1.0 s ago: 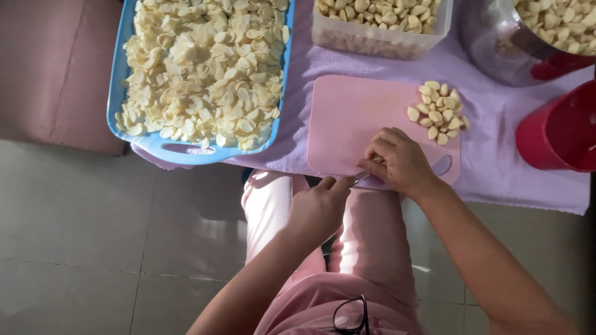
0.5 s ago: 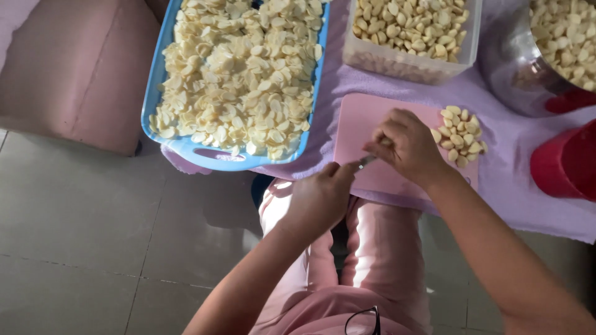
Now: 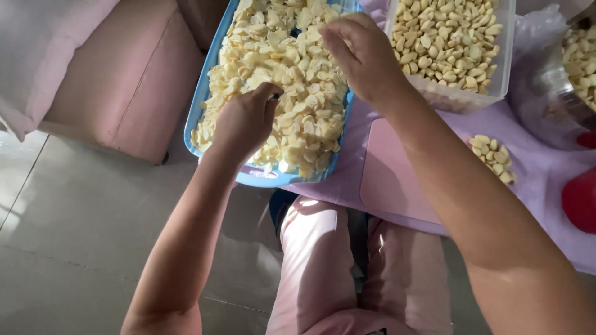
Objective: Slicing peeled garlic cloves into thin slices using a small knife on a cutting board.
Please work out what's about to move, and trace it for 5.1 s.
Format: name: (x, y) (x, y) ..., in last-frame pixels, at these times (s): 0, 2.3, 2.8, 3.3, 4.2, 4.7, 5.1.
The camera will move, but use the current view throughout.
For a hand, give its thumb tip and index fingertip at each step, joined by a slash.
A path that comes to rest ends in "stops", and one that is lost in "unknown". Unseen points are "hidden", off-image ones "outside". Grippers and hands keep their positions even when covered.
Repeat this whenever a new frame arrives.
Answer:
small knife with dark handle: (277, 94) (249, 127) (246, 150) (331, 154) (379, 177) (399, 189) (424, 211)
peeled garlic clove: (515, 177) (515, 177) (515, 177) (515, 177) (515, 177) (514, 178) (466, 203)
left hand: (277, 100)/(280, 94) (236, 155)/(238, 142) (238, 170)/(240, 156) (307, 182)/(317, 170) (351, 206)/(361, 193) (369, 216)/(378, 203) (396, 236)/(406, 222)

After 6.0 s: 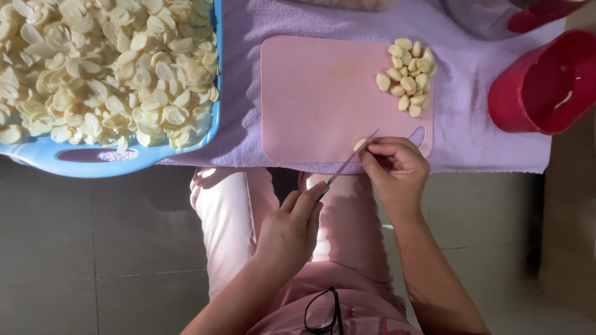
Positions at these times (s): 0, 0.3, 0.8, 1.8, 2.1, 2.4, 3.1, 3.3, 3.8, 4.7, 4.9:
small knife with dark handle: (343, 167) (343, 169) (344, 169) (351, 158) (341, 165) (343, 160) (342, 168) (343, 168) (347, 163) (345, 157) (346, 163)
left hand: (315, 206)/(321, 186) (313, 208)/(321, 188) (300, 214)/(318, 187) (313, 204)/(330, 175) (302, 218)/(321, 182) (313, 198)/(324, 174) (300, 219)/(320, 186) (302, 217)/(321, 186) (305, 211)/(325, 180) (316, 192)/(323, 175) (313, 200)/(321, 183)

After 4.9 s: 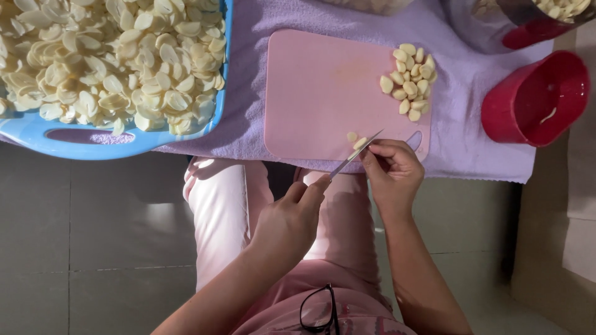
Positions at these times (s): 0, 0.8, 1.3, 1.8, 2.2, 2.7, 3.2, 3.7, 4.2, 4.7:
left hand: (312, 198)/(321, 181) (312, 195)/(322, 177) (321, 187)/(327, 172) (315, 186)/(320, 173) (309, 192)/(323, 170) (312, 196)/(322, 179) (301, 200)/(320, 180) (308, 194)/(324, 174) (323, 184)/(329, 168) (319, 178)/(322, 168)

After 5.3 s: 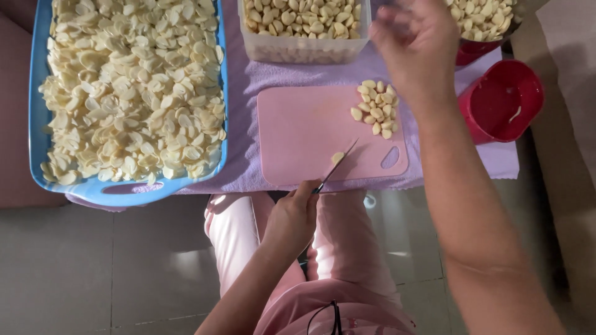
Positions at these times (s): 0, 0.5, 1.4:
peeled garlic clove: (357, 114) (355, 122) (350, 160)
left hand: (313, 197)/(318, 182) (304, 200)/(310, 191) (315, 213)/(320, 196)
right hand: (369, 34)/(379, 6) (355, 132)/(354, 115) (353, 164)/(355, 159)

